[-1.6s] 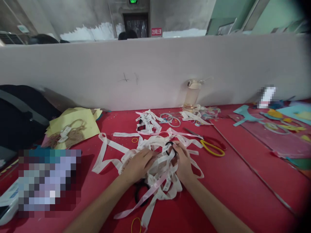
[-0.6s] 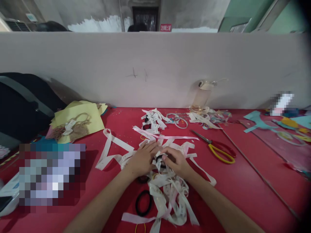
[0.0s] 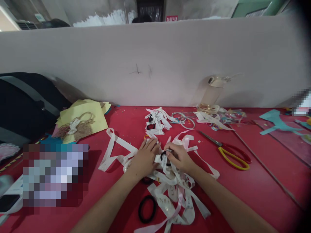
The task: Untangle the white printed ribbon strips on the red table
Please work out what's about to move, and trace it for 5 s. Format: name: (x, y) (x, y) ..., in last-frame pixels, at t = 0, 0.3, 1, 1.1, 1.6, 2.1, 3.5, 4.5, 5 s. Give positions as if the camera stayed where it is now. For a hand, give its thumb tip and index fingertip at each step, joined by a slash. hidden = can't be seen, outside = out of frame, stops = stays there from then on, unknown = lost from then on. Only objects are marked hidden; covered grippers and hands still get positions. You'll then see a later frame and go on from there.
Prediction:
black hair tie: (166, 157) (164, 151) (162, 156) (162, 155) (162, 156) (162, 155) (166, 154) (173, 163) hidden
bunch of white ribbon bows: (158, 120) (158, 120) (159, 119) (159, 119) (160, 117) (156, 112) (151, 116) stops
white printed ribbon strip: hidden hidden hidden hidden hidden hidden hidden (149, 152) (159, 166)
left hand: (156, 161)/(162, 145) (154, 161)/(163, 154) (158, 133)/(161, 128) (159, 130)/(160, 129) (162, 121)/(163, 116) (155, 101)/(158, 102) (165, 139)/(170, 136) (148, 153)/(156, 149) (154, 159)/(160, 149)
right hand: (166, 153)/(164, 155) (166, 148)/(163, 149) (164, 151)/(161, 152) (163, 152)/(161, 152) (164, 151)/(161, 151) (164, 152)/(161, 151) (168, 150)/(165, 149) (173, 160)/(168, 153) (171, 173)/(169, 174)

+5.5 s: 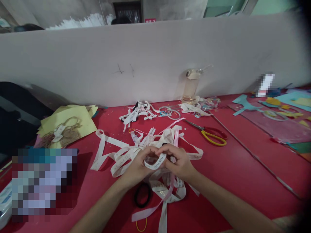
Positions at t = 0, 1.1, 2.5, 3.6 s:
left hand: (164, 166)/(162, 156) (154, 175)/(156, 166) (145, 163)/(150, 160) (148, 149)/(148, 153)
right hand: (162, 160)/(157, 154) (187, 128)/(180, 123) (160, 159)/(150, 147) (158, 173)/(146, 161)

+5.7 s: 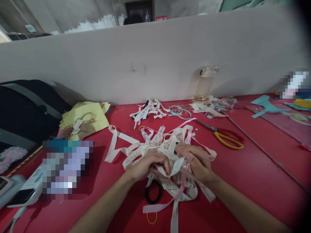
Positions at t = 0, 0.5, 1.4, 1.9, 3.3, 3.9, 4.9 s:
white printed ribbon strip: (174, 170) (170, 166) (173, 167) (169, 160) (168, 162) (152, 156) (153, 150)
left hand: (165, 159)/(170, 176) (170, 157)/(173, 162) (172, 179)/(168, 188) (156, 178)/(150, 182) (172, 169)/(181, 166) (163, 157)/(173, 150) (160, 145)/(160, 137)
right hand: (184, 154)/(186, 163) (170, 155)/(180, 163) (174, 153)/(178, 162) (195, 131)/(182, 129) (169, 154)/(163, 153) (167, 152)/(166, 156) (162, 163)/(163, 167)

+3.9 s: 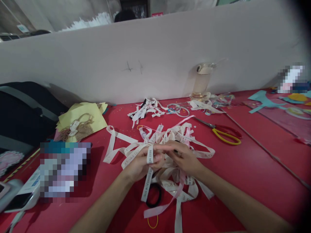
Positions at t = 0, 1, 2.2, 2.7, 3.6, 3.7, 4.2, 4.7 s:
white printed ribbon strip: (150, 155) (152, 149) (159, 145) (169, 156) (155, 141) (155, 141) (151, 138) (152, 141)
left hand: (161, 156)/(171, 148) (158, 143)/(159, 135) (154, 130)/(165, 130) (173, 158)/(175, 156) (164, 138)/(165, 127) (165, 139)/(165, 127) (156, 131)/(160, 131) (157, 133)/(162, 127)
right hand: (166, 150)/(164, 155) (161, 162)/(162, 166) (163, 160)/(168, 165) (179, 168)/(163, 160) (169, 149)/(171, 154) (169, 149)/(171, 154) (168, 151)/(165, 137) (162, 156)/(160, 142)

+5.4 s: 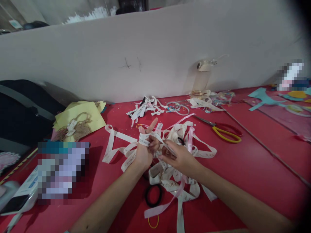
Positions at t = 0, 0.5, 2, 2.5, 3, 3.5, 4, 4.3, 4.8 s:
white printed ribbon strip: (148, 138) (150, 141) (156, 142) (157, 144) (163, 147) (164, 149) (166, 151) (170, 147) (169, 146)
left hand: (144, 126)/(158, 126) (153, 132)/(157, 129) (163, 138)/(167, 131) (164, 148)/(170, 136) (165, 152)/(171, 145) (167, 153)/(174, 145) (168, 156)/(171, 157) (166, 155)/(169, 157) (166, 156)/(168, 157)
right hand: (161, 156)/(161, 149) (166, 158)/(160, 152) (164, 168)/(153, 154) (167, 157)/(163, 150) (170, 149)/(168, 146) (169, 156)/(167, 148) (170, 155)/(165, 153) (185, 135)/(178, 139) (167, 153)/(169, 149)

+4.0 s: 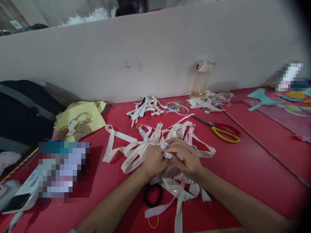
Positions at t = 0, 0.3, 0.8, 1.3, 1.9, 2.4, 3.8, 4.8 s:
white printed ribbon strip: (166, 151) (170, 147) (168, 145) (167, 147) (161, 143) (161, 143) (161, 146) (164, 148)
left hand: (167, 156)/(170, 157) (166, 155)/(168, 156) (166, 155)/(167, 157) (166, 152)/(173, 141) (161, 150)/(168, 136) (162, 148)/(170, 139) (160, 150)/(165, 152) (166, 151)/(169, 151)
right hand: (170, 155)/(164, 152) (184, 135)/(177, 139) (167, 152)/(169, 149) (183, 132)/(179, 129) (168, 148)/(164, 144) (169, 148)/(164, 147) (167, 151)/(161, 150) (170, 145)/(164, 142)

